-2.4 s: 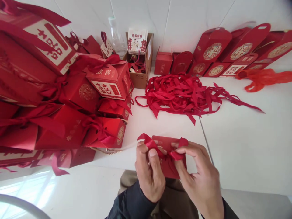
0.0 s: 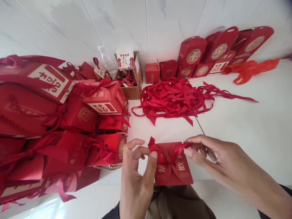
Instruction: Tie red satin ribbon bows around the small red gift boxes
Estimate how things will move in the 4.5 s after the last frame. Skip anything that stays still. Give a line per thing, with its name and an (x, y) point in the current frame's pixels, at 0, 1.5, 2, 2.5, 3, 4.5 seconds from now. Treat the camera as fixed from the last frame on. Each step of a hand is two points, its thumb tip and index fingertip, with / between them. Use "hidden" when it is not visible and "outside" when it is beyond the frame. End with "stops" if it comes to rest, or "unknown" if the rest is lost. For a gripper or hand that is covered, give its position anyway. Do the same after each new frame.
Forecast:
small red gift box: (173, 164) (174, 165) (174, 168) (173, 165) (173, 164) (180, 178)
red satin ribbon: (170, 156) (164, 153) (163, 153) (164, 157) (166, 157) (169, 152)
left hand: (153, 152)/(145, 145) (165, 155)/(169, 150) (168, 159)/(174, 150) (163, 156)/(168, 156) (159, 162)/(166, 152) (178, 147)/(176, 153)
right hand: (184, 150)/(187, 150) (177, 156)/(172, 156) (177, 161)/(167, 161) (184, 149)/(182, 146) (179, 140)/(185, 147) (177, 152)/(171, 157)

